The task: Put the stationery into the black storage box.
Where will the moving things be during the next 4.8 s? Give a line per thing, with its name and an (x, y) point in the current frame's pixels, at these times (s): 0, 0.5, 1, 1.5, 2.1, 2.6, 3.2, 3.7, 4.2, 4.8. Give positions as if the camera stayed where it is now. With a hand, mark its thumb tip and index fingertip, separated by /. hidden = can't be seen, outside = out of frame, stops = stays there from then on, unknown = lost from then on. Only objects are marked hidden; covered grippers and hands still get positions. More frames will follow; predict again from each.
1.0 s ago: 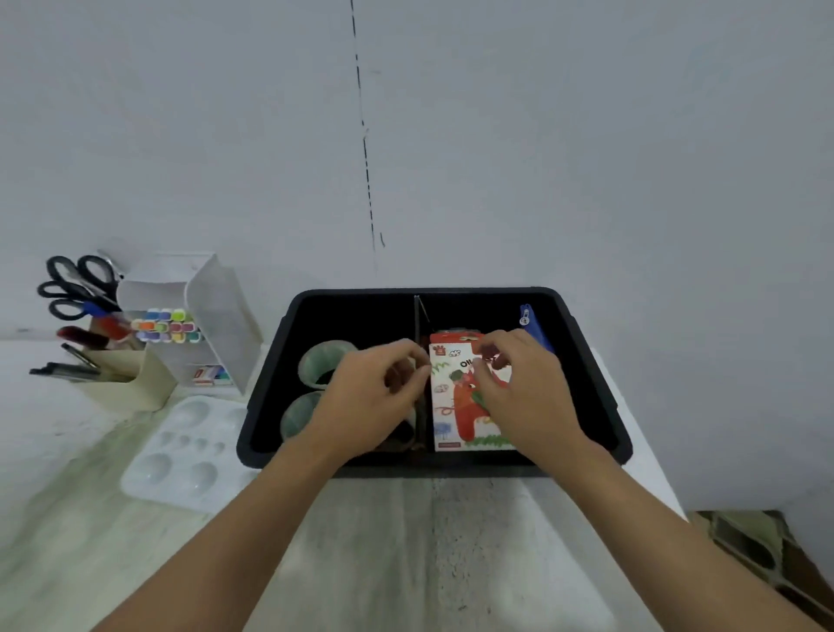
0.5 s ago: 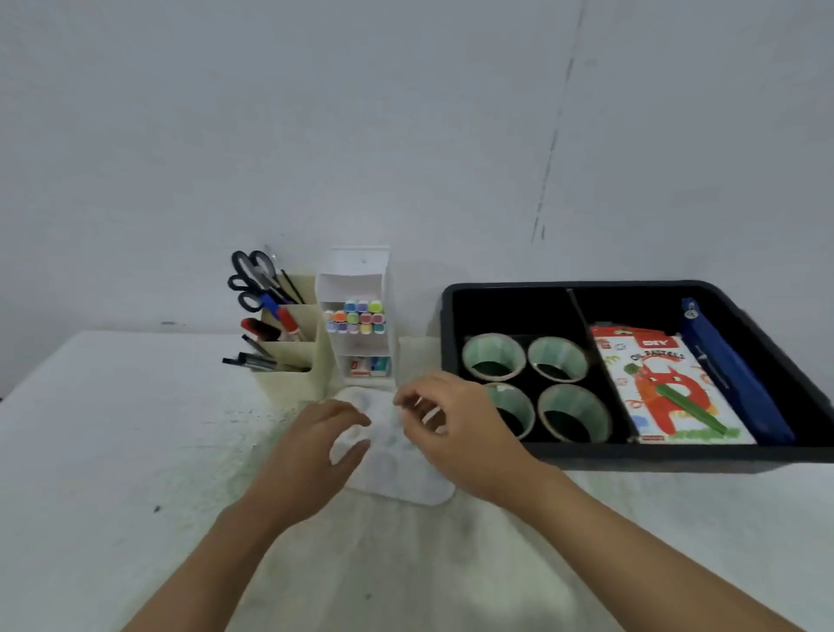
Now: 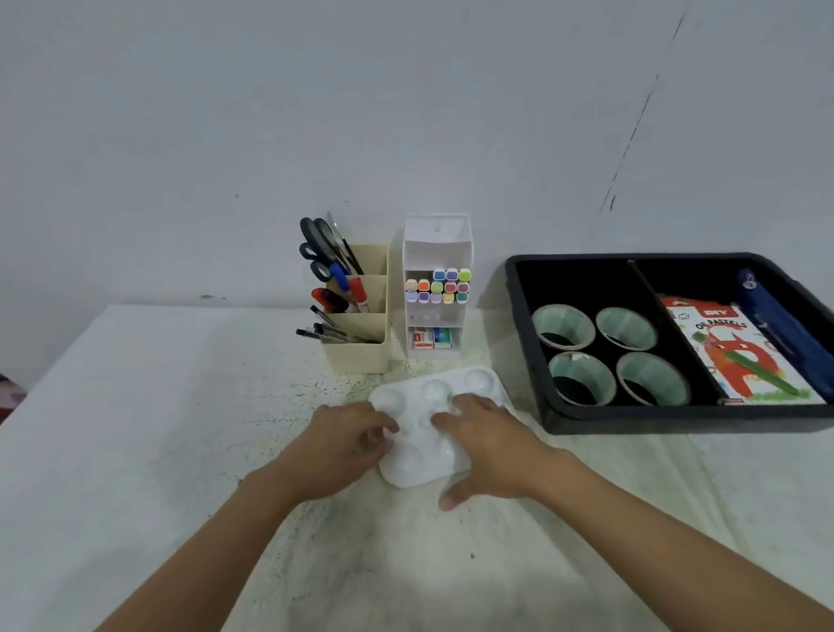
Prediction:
white plastic paint palette: (433, 425) (431, 408) (483, 346) (709, 229) (670, 257) (658, 264) (658, 265) (658, 265) (658, 265) (643, 266)
black storage box: (678, 343) (678, 343) (678, 343) (678, 343) (678, 343) (678, 343) (678, 343) (664, 350) (640, 349) (645, 348)
left hand: (392, 441)/(399, 431) (387, 396)/(393, 401) (437, 317)/(431, 284) (695, 224)/(683, 219) (663, 242)/(659, 244) (654, 251)/(647, 256) (630, 314)/(627, 329) (614, 364)/(577, 392) (584, 359)/(568, 382) (674, 254)/(653, 234)
right hand: (440, 506)/(430, 419) (433, 440)/(433, 416) (535, 326)/(521, 330) (806, 215)/(790, 229) (736, 245)/(735, 239) (722, 259)/(728, 264) (798, 295)/(801, 275) (790, 342)/(803, 319) (765, 343)/(774, 325) (756, 254)/(758, 235)

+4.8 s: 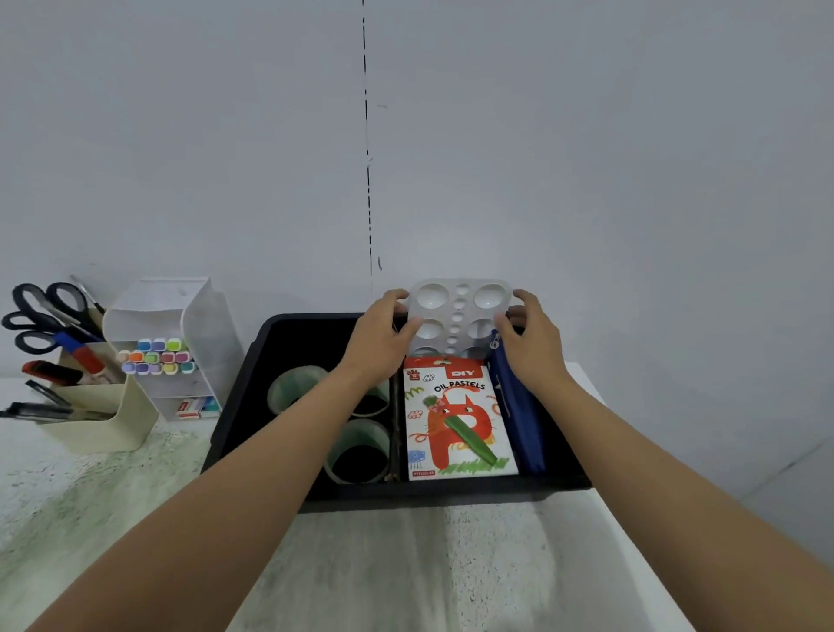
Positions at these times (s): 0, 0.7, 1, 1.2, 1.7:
left hand: (421, 315)/(411, 295) (396, 304)/(390, 317) (394, 302)/(394, 312) (393, 303)/(391, 314) (396, 303)/(399, 308)
right hand: (499, 313)/(508, 294) (492, 297)/(493, 300) (498, 304)/(494, 305) (496, 301)/(491, 304) (497, 304)/(491, 295)

